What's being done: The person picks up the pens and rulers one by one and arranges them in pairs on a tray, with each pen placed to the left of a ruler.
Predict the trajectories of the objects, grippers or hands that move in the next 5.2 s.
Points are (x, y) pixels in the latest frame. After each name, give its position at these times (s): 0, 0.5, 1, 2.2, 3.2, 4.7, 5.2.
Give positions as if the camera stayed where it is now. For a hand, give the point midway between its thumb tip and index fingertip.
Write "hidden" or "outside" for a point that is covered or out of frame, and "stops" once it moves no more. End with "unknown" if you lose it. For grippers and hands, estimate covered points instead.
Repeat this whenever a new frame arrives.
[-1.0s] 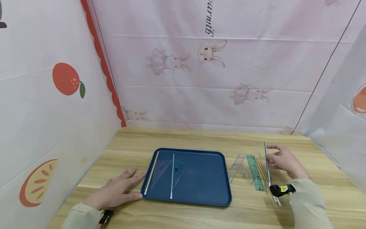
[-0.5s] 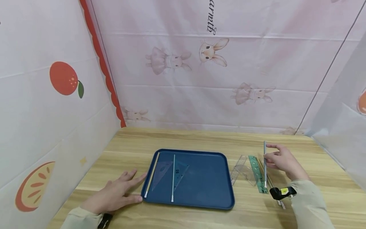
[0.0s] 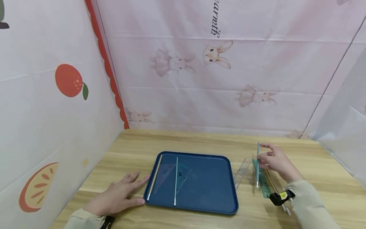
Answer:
light blue pencil: (258, 165) (253, 165) (245, 167) (220, 175) (204, 180) (194, 184) (195, 184)
right hand: (256, 150) (251, 150) (242, 150) (216, 157) (199, 162) (190, 168) (190, 169)

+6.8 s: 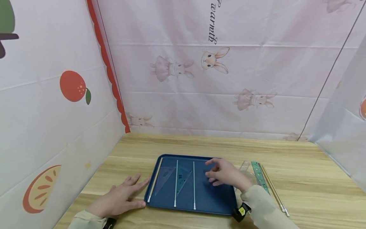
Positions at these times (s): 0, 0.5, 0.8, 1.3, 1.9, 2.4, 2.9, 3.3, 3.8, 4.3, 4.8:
right hand: (203, 170) (209, 168) (211, 169) (220, 168) (232, 167) (237, 165) (242, 168) (245, 172) (247, 177) stops

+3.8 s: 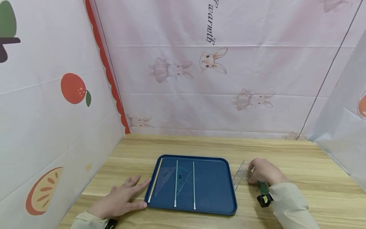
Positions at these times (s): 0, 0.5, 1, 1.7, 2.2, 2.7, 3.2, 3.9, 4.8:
clear protractor: (245, 177) (245, 178) (245, 178) (247, 179) (248, 178) (247, 173) (243, 168) (236, 166) (219, 173)
right hand: (246, 176) (246, 178) (246, 177) (248, 172) (248, 170) (248, 164) (244, 161) (239, 160) (222, 166)

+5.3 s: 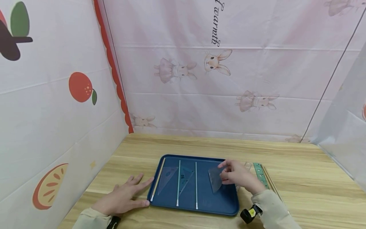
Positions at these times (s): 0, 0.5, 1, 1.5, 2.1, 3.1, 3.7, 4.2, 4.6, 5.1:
clear protractor: (216, 179) (210, 183) (206, 186) (204, 188) stops
right hand: (217, 171) (211, 175) (208, 179) (207, 182) (207, 183) (208, 181) (212, 178) (217, 173) (223, 170) (233, 166)

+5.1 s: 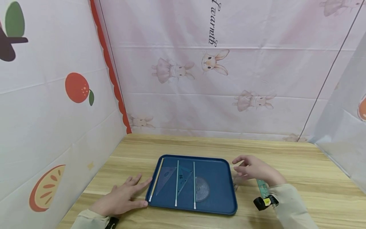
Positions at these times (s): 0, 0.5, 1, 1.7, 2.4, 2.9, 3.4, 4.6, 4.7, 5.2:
yellow pencil: (272, 186) (272, 186) (272, 186) (272, 186) (272, 186) (272, 186) (276, 185) (276, 182) (276, 182) (275, 179)
right hand: (231, 166) (239, 164) (247, 165) (257, 166) (264, 175) (267, 180) (267, 181) (267, 178) (267, 177) (267, 174)

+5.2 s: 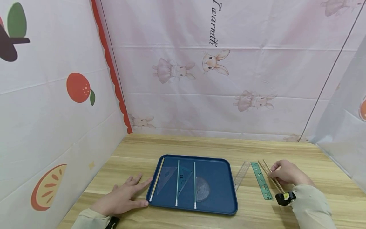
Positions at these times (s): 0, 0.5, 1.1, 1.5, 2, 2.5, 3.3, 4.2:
yellow pencil: (276, 180) (274, 178) (270, 176) (266, 175) (263, 173) (257, 172) (246, 173) (229, 177)
right hand: (267, 174) (266, 170) (262, 165) (259, 161) (257, 158) (252, 157) (241, 156) (224, 160)

